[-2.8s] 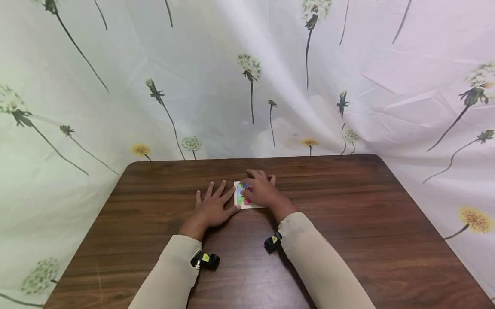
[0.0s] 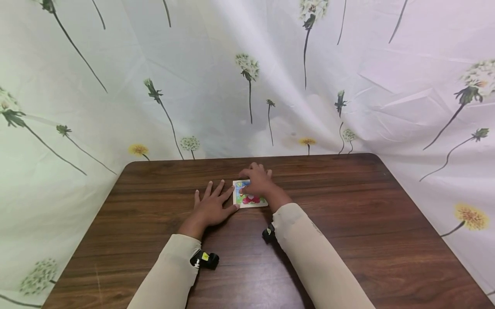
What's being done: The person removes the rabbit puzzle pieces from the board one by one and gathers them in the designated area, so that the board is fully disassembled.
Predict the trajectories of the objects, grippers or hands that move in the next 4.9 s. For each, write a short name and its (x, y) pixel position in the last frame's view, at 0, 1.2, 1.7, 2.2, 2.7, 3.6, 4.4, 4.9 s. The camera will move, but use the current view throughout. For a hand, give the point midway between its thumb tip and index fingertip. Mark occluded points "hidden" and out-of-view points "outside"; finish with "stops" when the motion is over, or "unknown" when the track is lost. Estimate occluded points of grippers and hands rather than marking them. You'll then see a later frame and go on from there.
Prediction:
blue and green corner puzzle piece: (241, 185) (243, 185) (245, 183) (246, 183) (246, 182) (255, 178) (271, 182) (271, 184)
right hand: (229, 184) (231, 186) (232, 186) (231, 185) (231, 185) (247, 177) (264, 181) (265, 183)

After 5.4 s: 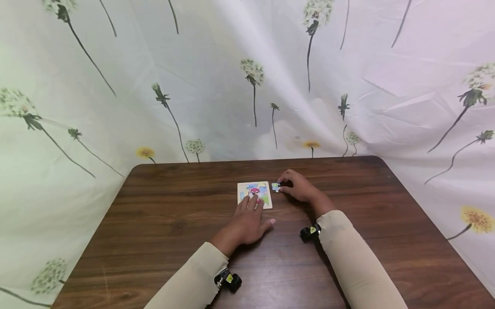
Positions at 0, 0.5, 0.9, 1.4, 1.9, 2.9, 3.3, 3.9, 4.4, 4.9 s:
right hand: (269, 186) (268, 186) (267, 184) (257, 184) (248, 186) (243, 186) stops

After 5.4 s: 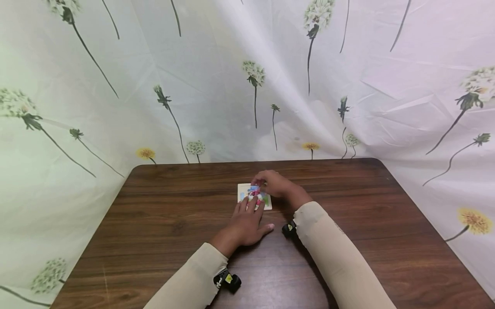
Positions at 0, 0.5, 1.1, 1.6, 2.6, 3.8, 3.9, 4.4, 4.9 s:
blue and red edge puzzle piece: (254, 189) (253, 191) (256, 188) (272, 182) (287, 184) (288, 187) (288, 187) hidden hidden
right hand: (246, 187) (247, 190) (249, 186) (265, 180) (280, 182) (279, 188) (279, 187) (270, 185) (255, 187)

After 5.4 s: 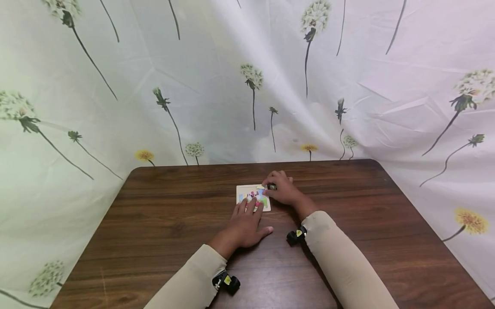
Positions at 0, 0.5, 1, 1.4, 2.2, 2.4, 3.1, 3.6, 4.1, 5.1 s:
blue and yellow corner puzzle piece: (261, 189) (260, 189) (260, 188) (266, 184) (288, 183) (293, 183) (299, 187) stops
right hand: (253, 189) (253, 189) (253, 187) (260, 183) (281, 182) (286, 183) (292, 186) (292, 188) (293, 188) (283, 183)

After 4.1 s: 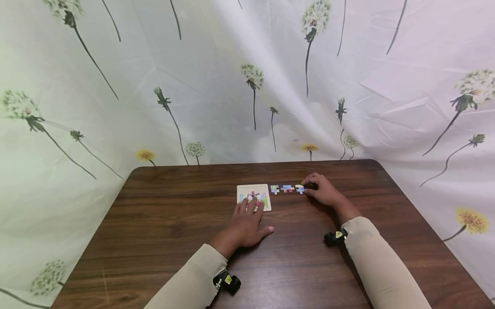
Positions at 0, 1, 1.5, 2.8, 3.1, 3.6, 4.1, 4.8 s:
right hand: (293, 188) (283, 183) (271, 184) (239, 191) (237, 194) stops

